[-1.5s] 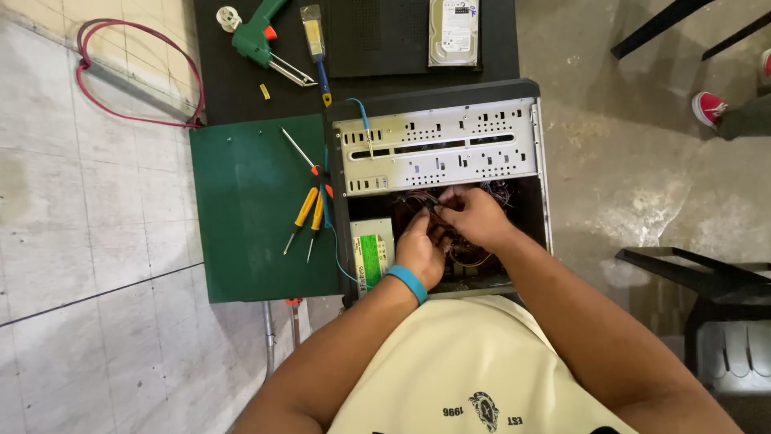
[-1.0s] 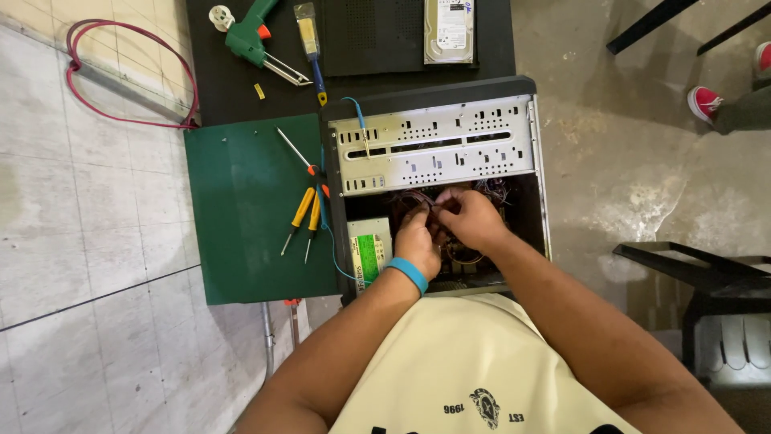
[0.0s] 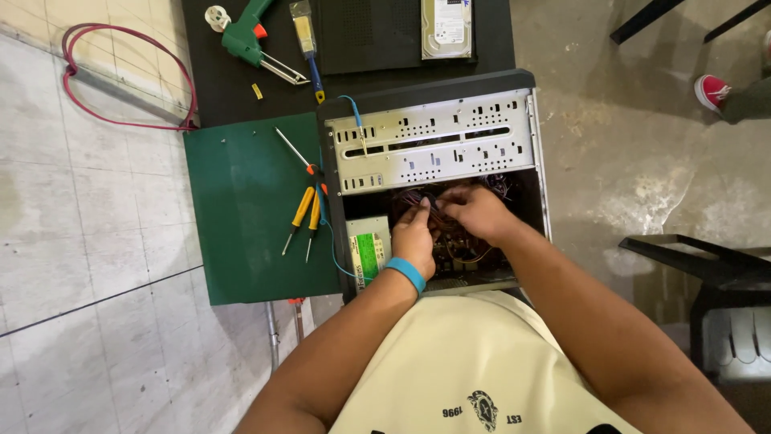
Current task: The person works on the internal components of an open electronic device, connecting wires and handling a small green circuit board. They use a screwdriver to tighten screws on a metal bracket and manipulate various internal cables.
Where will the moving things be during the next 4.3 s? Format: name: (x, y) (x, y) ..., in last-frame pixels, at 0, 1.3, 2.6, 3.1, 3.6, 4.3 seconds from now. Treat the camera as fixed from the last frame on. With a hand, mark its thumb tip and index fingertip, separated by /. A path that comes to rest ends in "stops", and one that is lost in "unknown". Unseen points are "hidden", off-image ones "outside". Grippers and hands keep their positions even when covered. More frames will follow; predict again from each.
bundle of power cables with black connectors: (431, 205) (428, 202) (453, 210) (457, 204) (466, 202) (466, 200)
left hand: (428, 198)/(434, 204) (429, 204)/(433, 210) (423, 202)/(424, 201) (426, 207)/(434, 203) (458, 205)/(454, 180) (443, 202)/(450, 182)
right hand: (436, 206)/(435, 200) (440, 209)/(440, 205) (497, 217)/(478, 201) (475, 216)/(471, 202) (478, 205)/(465, 208) (485, 207)/(474, 198)

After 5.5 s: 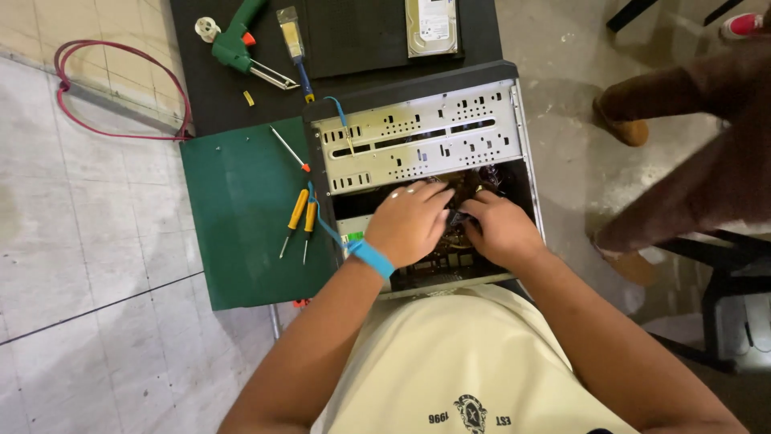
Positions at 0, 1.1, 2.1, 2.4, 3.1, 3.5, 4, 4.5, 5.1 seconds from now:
bundle of power cables with black connectors: (458, 215) (450, 197) (452, 189) (452, 188) (450, 188) (449, 189) (451, 196) stops
left hand: (446, 212)/(451, 195) (429, 192)/(420, 207) (428, 178)/(419, 183) (427, 174)/(418, 180) (430, 174)/(417, 179) (434, 177)/(421, 181) (434, 174)/(420, 176) (388, 209)/(377, 208) (380, 211)/(369, 204)
right hand: (467, 224)/(463, 214) (467, 190)/(464, 178) (477, 185)/(476, 181) (477, 182)/(475, 179) (474, 182)/(473, 181) (474, 177)/(472, 177) (476, 180)/(474, 182) (471, 172)/(470, 176) (473, 168)/(472, 173)

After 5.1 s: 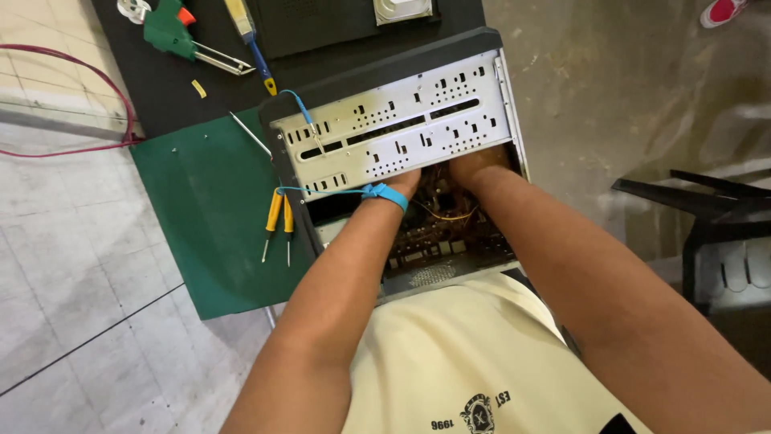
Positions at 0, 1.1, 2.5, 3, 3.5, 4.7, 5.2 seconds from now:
bundle of power cables with black connectors: (436, 181) (442, 183) (442, 176) (450, 179) (450, 195) (411, 214) (401, 221)
left hand: (360, 202)/(348, 195) (439, 172)/(418, 154) (430, 184)/(420, 165) (455, 185)/(440, 162) (440, 207)/(441, 167) (399, 250)/(400, 247) (398, 282)/(394, 280)
right hand: (457, 145)/(456, 150) (470, 188)/(459, 178) (566, 246)/(556, 243) (558, 229)/(543, 224) (540, 256)/(529, 244) (549, 265)/(538, 254) (418, 295)/(412, 282)

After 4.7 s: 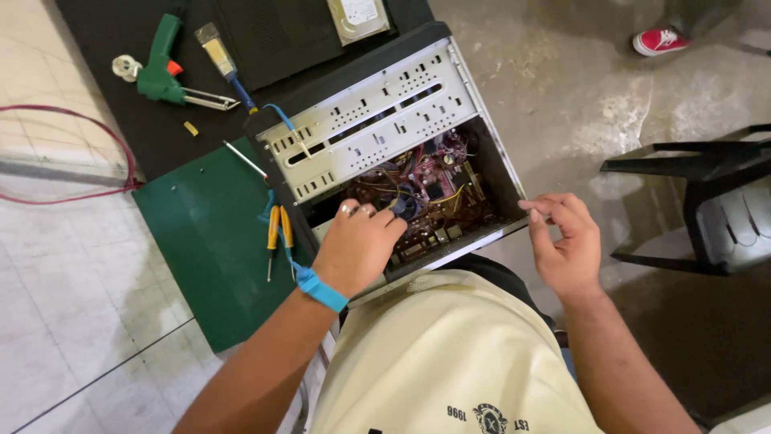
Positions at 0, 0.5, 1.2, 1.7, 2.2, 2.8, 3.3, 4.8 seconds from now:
bundle of power cables with black connectors: (398, 193) (387, 196) (381, 195) (384, 197) (363, 208) (367, 225) (357, 230) (373, 182)
left hand: (392, 228)/(393, 227) (396, 257)/(392, 257) (390, 253)/(388, 249) (315, 262)/(307, 254) (337, 264)/(331, 260) (374, 265)/(370, 260) (356, 269)/(354, 267) (327, 280)/(321, 259)
right hand: (535, 212)/(522, 204) (415, 260)/(408, 250) (400, 255)/(402, 248) (405, 196)/(410, 196) (373, 226)/(380, 230) (388, 240)/(414, 248) (375, 257)/(364, 251) (386, 246)/(387, 229)

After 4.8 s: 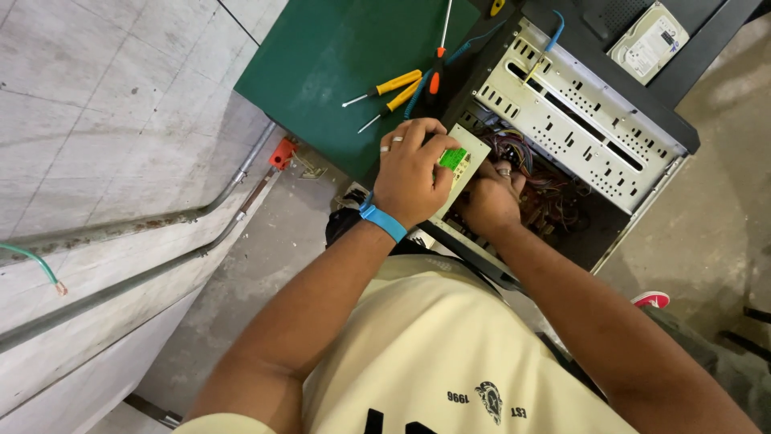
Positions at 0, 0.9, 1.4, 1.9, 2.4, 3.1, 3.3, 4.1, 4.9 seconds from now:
bundle of power cables with black connectors: (512, 157) (525, 163) (534, 185) (553, 196) (537, 196) (552, 222) (554, 222) (668, 216) (603, 245)
left hand: (435, 166)/(455, 148) (450, 166)/(462, 151) (557, 245)/(537, 226) (531, 231)/(548, 238) (508, 213)/(526, 225) (506, 204)/(522, 217) (509, 194)/(530, 208) (600, 181)/(649, 194) (498, 173)/(490, 165)
right hand: (455, 200)/(466, 193) (512, 207)/(509, 197) (600, 348)/(590, 341) (594, 338)/(580, 336) (607, 281)/(620, 271) (582, 249)/(604, 225) (580, 251)/(604, 230) (703, 270)/(742, 259) (656, 289)/(680, 277)

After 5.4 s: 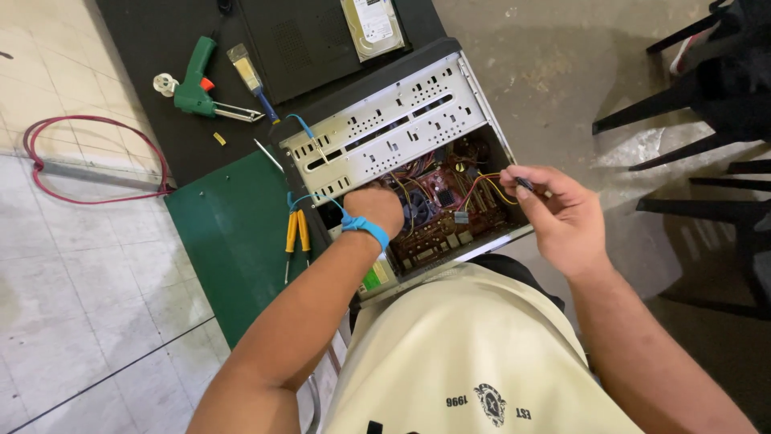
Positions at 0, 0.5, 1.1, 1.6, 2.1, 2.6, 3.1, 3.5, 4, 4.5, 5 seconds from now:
bundle of power cables with black connectors: (482, 186) (469, 197) (474, 176) (470, 187) (465, 190) (435, 203) (448, 216) (428, 221) (424, 217) stops
orange and black screwdriver: (276, 165) (276, 165) (276, 165) (276, 165) (276, 165) (276, 165) (276, 165) (276, 165) (276, 165) (235, 160) (228, 169)
left hand: (388, 211)/(382, 217) (397, 212)/(391, 219) (428, 219)/(415, 195) (395, 192)/(411, 195) (417, 197)/(417, 180) (431, 228)/(426, 216) (244, 229)/(251, 223) (88, 213)/(103, 201) (224, 192)/(229, 192) (264, 183)/(248, 186) (247, 202)/(231, 185)
right hand: (519, 190)/(514, 169) (504, 200)/(495, 178) (551, 171)/(539, 151) (532, 173)/(522, 159) (524, 174)/(516, 160) (447, 202)/(451, 189) (472, 216)/(462, 201) (447, 229)/(438, 218) (443, 224)/(437, 212) (448, 223)/(444, 209) (444, 222)/(442, 207)

